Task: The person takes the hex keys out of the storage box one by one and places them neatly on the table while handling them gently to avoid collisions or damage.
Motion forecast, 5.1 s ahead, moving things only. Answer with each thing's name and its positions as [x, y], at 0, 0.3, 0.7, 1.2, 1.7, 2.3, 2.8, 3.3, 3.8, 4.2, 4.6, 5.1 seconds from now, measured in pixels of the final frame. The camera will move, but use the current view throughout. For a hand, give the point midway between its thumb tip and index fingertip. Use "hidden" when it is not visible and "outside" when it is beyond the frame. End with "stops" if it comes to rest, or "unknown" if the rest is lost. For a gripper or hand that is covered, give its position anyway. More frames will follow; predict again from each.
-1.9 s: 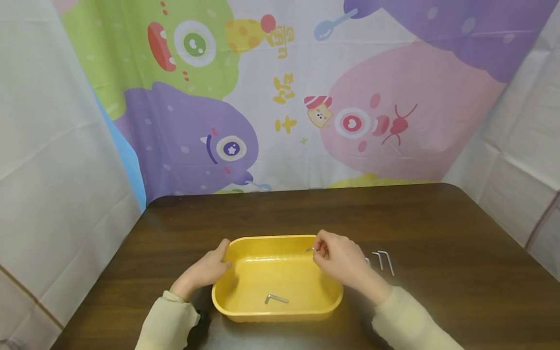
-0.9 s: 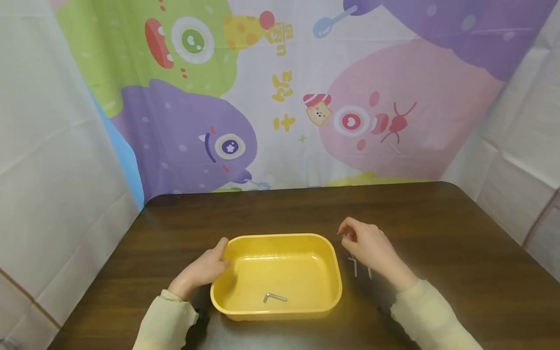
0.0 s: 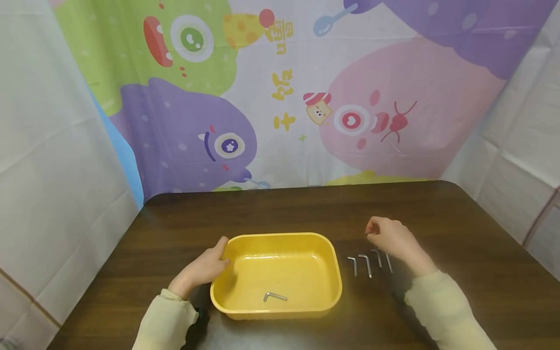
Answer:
thin silver hex key: [368, 235] [376, 237] [388, 248] [393, 252] [394, 253] stops
right hand: [361, 232] [370, 234] [378, 237] [383, 240] [384, 243] [385, 244] [387, 245] [386, 245] [385, 243] [380, 238] [366, 238] [354, 237]

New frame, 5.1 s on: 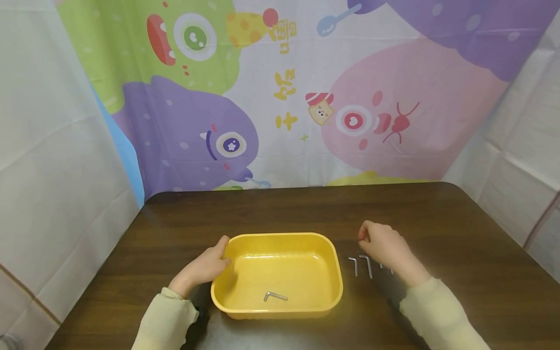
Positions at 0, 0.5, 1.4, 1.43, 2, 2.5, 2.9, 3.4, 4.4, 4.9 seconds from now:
right hand: [355, 238] [341, 242] [314, 254] [313, 255] [294, 270] [283, 280] [282, 286] [283, 287] [287, 284] [285, 280]

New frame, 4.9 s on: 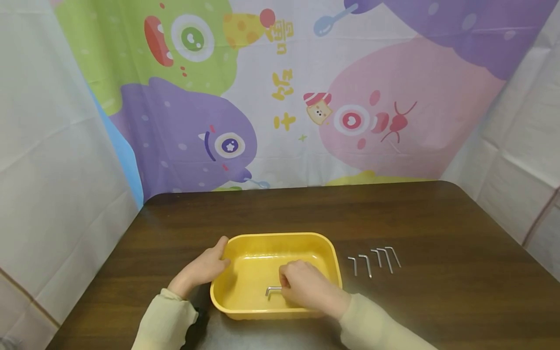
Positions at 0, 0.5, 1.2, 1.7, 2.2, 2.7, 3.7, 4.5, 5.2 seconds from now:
thick silver hex key: [277, 289] [280, 283] [286, 272] [292, 265] [300, 259] [308, 250] [329, 246] [357, 233] [373, 233]
right hand: [284, 280] [287, 275] [289, 266] [295, 259] [303, 253] [310, 246] [331, 244] [356, 234] [370, 235]

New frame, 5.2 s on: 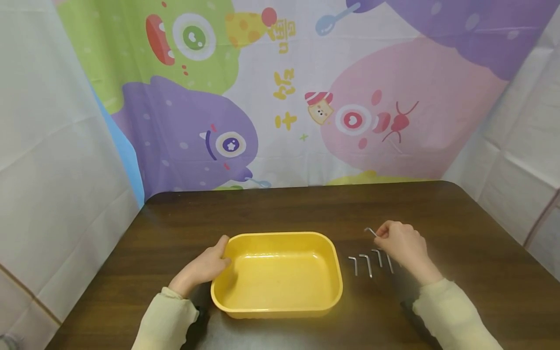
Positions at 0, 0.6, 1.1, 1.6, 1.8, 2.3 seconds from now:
thick silver hex key: [374, 232] [387, 233] [397, 237] [398, 243] stops
right hand: [371, 235] [383, 236] [397, 244] stops

